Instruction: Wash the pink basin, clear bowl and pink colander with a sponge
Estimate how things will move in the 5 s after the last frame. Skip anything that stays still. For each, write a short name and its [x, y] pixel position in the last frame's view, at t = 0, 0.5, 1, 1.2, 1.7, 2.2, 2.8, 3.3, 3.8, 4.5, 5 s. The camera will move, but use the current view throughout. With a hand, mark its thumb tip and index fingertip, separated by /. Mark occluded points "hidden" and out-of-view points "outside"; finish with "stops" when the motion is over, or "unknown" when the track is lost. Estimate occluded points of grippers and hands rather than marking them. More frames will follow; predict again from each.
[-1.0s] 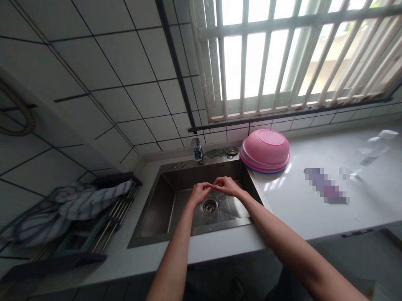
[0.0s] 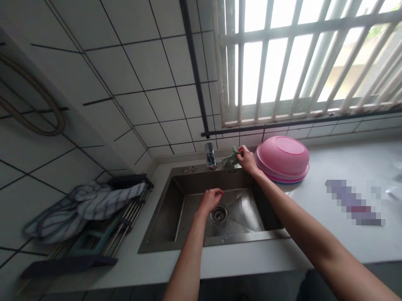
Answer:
pink plastic colander: [283, 156] [283, 154] [306, 100] [290, 100] [224, 194] [222, 200] [219, 201] [221, 206] [221, 200] [222, 203] [220, 198]
green sponge cloth: [231, 159] [281, 181] [324, 127] [319, 159] [244, 195] [245, 196] [238, 188] [233, 189] [240, 187] stops
left hand: [221, 195]/[225, 195] [223, 193]/[225, 194] [222, 193]/[225, 194] [213, 184]/[215, 183] [210, 155]/[209, 144] [209, 149]/[207, 141] [203, 191]/[207, 184] [208, 197]/[212, 185] [204, 193]/[204, 187] [208, 197]/[211, 187] [205, 190]/[206, 185]
right hand: [240, 154]/[237, 152] [278, 173]/[278, 171] [319, 119]/[324, 119] [318, 131]/[321, 138] [238, 185]/[239, 186] [238, 186]/[241, 188] [234, 192]/[233, 185] [232, 191]/[227, 185] [238, 189]/[237, 188] stops

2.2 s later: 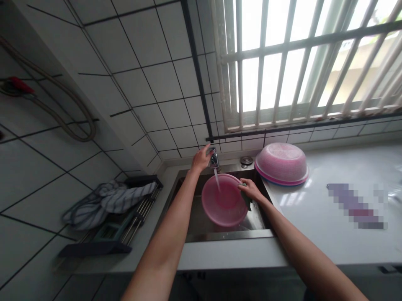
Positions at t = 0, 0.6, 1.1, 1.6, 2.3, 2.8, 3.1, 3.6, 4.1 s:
pink plastic colander: [224, 200] [221, 200] [223, 205] [223, 200] [224, 203] [223, 198] [228, 209] [224, 199] [223, 205]
green sponge cloth: [246, 196] [239, 189] [235, 190] [241, 188] [242, 190] [242, 189] [237, 191] [243, 188] [243, 181]
left hand: [212, 152]/[211, 145] [207, 191]/[210, 185] [211, 196]/[215, 186] [208, 194]/[208, 187] [212, 197]/[214, 188] [209, 190]/[210, 186] [216, 199]/[215, 185] [208, 191]/[209, 185] [212, 192]/[213, 188]
right hand: [239, 187]/[242, 188] [236, 192]/[235, 186] [234, 191]/[229, 186] [240, 190]/[239, 189] [241, 192]/[239, 193] [241, 191]/[241, 191] [237, 192]/[236, 192] [242, 190]/[241, 190] [238, 182]/[241, 179]

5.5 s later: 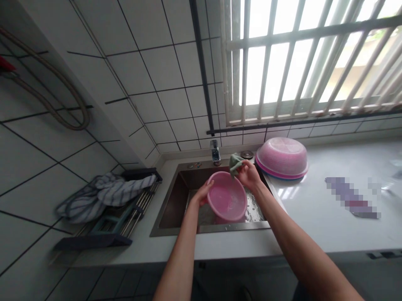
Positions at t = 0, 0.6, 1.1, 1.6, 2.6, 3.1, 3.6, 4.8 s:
pink plastic colander: [227, 196] [230, 190] [229, 188] [230, 188] [242, 189] [241, 188] [237, 191] [237, 186]
green sponge cloth: [235, 164] [236, 174] [235, 182] [242, 172] [227, 177] [226, 179] hidden [221, 191]
left hand: [216, 181]/[217, 178] [214, 178]/[216, 176] [214, 177]/[217, 176] [215, 178]/[216, 173] [221, 178]/[224, 174] [227, 190]/[225, 173] [225, 194]/[227, 175] [218, 176]/[223, 176]
right hand: [239, 160]/[238, 161] [251, 164]/[244, 163] [232, 175]/[232, 177] [248, 168]/[245, 168] [228, 179]/[226, 176] [226, 178]/[225, 177] unknown

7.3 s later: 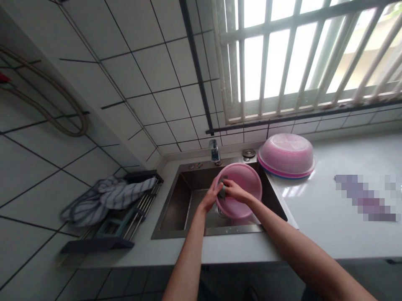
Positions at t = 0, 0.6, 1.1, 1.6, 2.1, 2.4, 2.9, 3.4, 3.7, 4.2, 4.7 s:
pink plastic colander: [239, 191] [236, 190] [237, 189] [240, 189] [243, 188] [233, 182] [239, 187] [237, 191] [235, 191] [237, 187] [243, 191]
green sponge cloth: [222, 189] [221, 191] [221, 190] [221, 190] [232, 175] [219, 192] [222, 192] [226, 182] [229, 176] [223, 196] hidden
right hand: [223, 188]/[221, 186] [220, 189]/[218, 187] [220, 189]/[217, 187] [221, 192]/[217, 189] [230, 174]/[229, 172] [218, 189]/[215, 187] [221, 191]/[218, 188] unknown

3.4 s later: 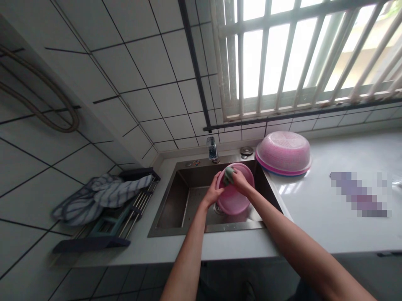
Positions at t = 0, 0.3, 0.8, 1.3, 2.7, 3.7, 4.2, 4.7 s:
green sponge cloth: [224, 180] [226, 174] [220, 194] hidden [222, 191] [222, 186] [228, 175] [226, 177]
left hand: [226, 189]/[222, 172] [224, 190]/[221, 172] [217, 178]/[220, 174] [219, 180]/[224, 175] [221, 182]/[218, 172] [219, 178]/[223, 175] stops

